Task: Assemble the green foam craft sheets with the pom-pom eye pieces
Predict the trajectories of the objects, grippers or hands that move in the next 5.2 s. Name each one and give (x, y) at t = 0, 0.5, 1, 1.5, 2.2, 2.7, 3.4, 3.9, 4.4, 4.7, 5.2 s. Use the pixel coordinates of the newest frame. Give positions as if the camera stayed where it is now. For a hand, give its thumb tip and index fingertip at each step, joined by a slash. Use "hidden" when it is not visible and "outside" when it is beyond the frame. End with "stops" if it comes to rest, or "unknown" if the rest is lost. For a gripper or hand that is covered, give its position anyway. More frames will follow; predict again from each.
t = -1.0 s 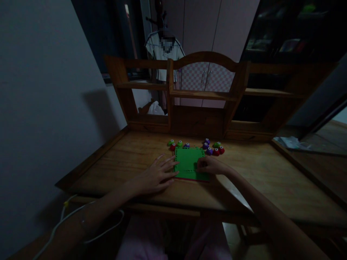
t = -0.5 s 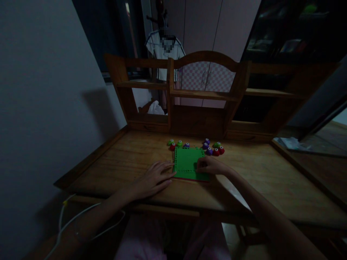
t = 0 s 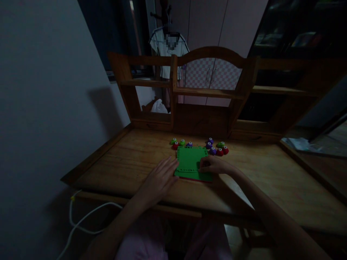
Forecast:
left hand: (179, 180)/(183, 165) (196, 186)/(197, 173) (203, 190)/(201, 172) (202, 188)/(201, 170) (200, 185)/(201, 171) (200, 185)/(201, 174) (197, 185)/(198, 173) (184, 184)/(186, 173) (184, 185)/(187, 173) (194, 187)/(195, 172) (187, 183)/(191, 173)
right hand: (200, 171)/(202, 170) (199, 171)/(202, 170) (210, 166)/(210, 166) (205, 169)/(207, 170) (206, 170)/(208, 170) (209, 180)/(201, 170) (217, 185)/(209, 170) (217, 186)/(209, 173) (217, 187)/(210, 172) (210, 189)/(202, 174) unknown

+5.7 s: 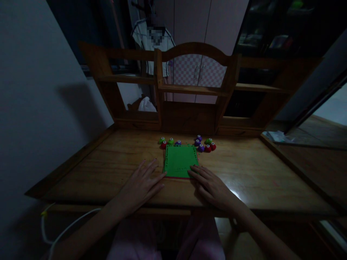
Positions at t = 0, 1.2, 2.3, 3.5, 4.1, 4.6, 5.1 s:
left hand: (161, 187)/(167, 173) (174, 183)/(179, 173) (194, 194)/(200, 176) (159, 161)/(163, 151) (167, 167)/(171, 161) (164, 172)/(170, 160) (164, 172)/(169, 159)
right hand: (200, 187)/(191, 172) (204, 186)/(197, 174) (205, 186)/(196, 177) (203, 184)/(197, 177) (173, 169)/(172, 165) (166, 173)/(165, 171) (166, 173)/(165, 172)

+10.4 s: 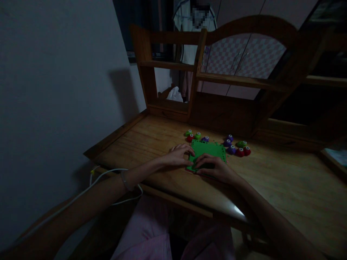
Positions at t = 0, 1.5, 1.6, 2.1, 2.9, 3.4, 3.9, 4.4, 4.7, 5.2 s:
thin green perforated strip: hidden hidden hidden hidden hidden hidden (218, 182) (216, 186) (210, 184) (217, 191)
left hand: (192, 165)/(195, 156) (195, 166)/(194, 156) (195, 166)/(194, 156) (194, 174)/(202, 169) (198, 181)/(204, 171) (199, 181)/(207, 171) (198, 181)/(209, 171) (200, 181)/(211, 170) (201, 179)/(211, 167) (202, 180)/(213, 169)
right hand: (200, 172)/(197, 169) (205, 171)/(203, 170) (206, 173)/(205, 172) (209, 173)/(205, 164) (213, 177)/(211, 174) (213, 172)/(211, 170) (219, 176)/(214, 169) (218, 172)/(215, 169) (216, 172)/(214, 170) (222, 176)/(218, 172)

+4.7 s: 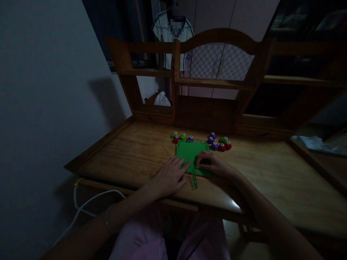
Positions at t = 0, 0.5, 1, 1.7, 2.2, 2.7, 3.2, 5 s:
green craft sheet with punched edges: (192, 155) (192, 155) (192, 155) (192, 155) (192, 155) (192, 155) (192, 155) (199, 160)
thin green perforated strip: (195, 180) (201, 185) (201, 179) (192, 181) (196, 182) (221, 185) (225, 171) (223, 169)
left hand: (186, 177)/(194, 164) (186, 177)/(196, 166) (188, 178)/(198, 167) (188, 178)/(199, 167) (191, 176)/(201, 168) (197, 175)/(205, 168) (198, 170)/(204, 163) (186, 162)/(186, 158)
right hand: (199, 167)/(198, 166) (204, 171)/(201, 167) (205, 170)/(202, 166) (210, 172)/(207, 169) (208, 168)/(207, 167) (213, 171)/(209, 168) (219, 160)/(216, 160) (210, 158)/(206, 162)

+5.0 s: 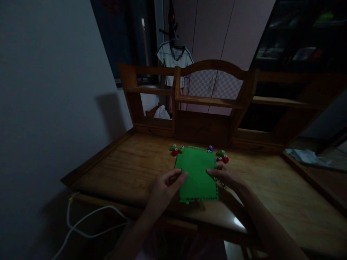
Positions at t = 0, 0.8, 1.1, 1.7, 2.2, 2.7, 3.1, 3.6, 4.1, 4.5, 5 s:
green craft sheet with punched edges: (198, 174) (197, 181) (197, 181) (194, 182) (202, 174) (199, 181) stops
left hand: (185, 176)/(185, 172) (177, 180)/(178, 180) (177, 182)/(178, 180) (173, 182)/(175, 180) (159, 171)/(158, 171) (175, 180)/(176, 180) (177, 186)/(179, 187) (178, 191)/(179, 191) (177, 191)/(178, 190) (172, 188)/(173, 186) (176, 188)/(176, 187)
right hand: (208, 172)/(204, 176) (206, 176)/(206, 178) (206, 176)/(207, 181) (204, 183)/(203, 183) (210, 176)/(206, 173) (209, 179)/(206, 178) (210, 179)/(206, 178) (209, 180)/(206, 180) (209, 180)/(206, 179) (209, 182)/(202, 171) (210, 181)/(203, 171)

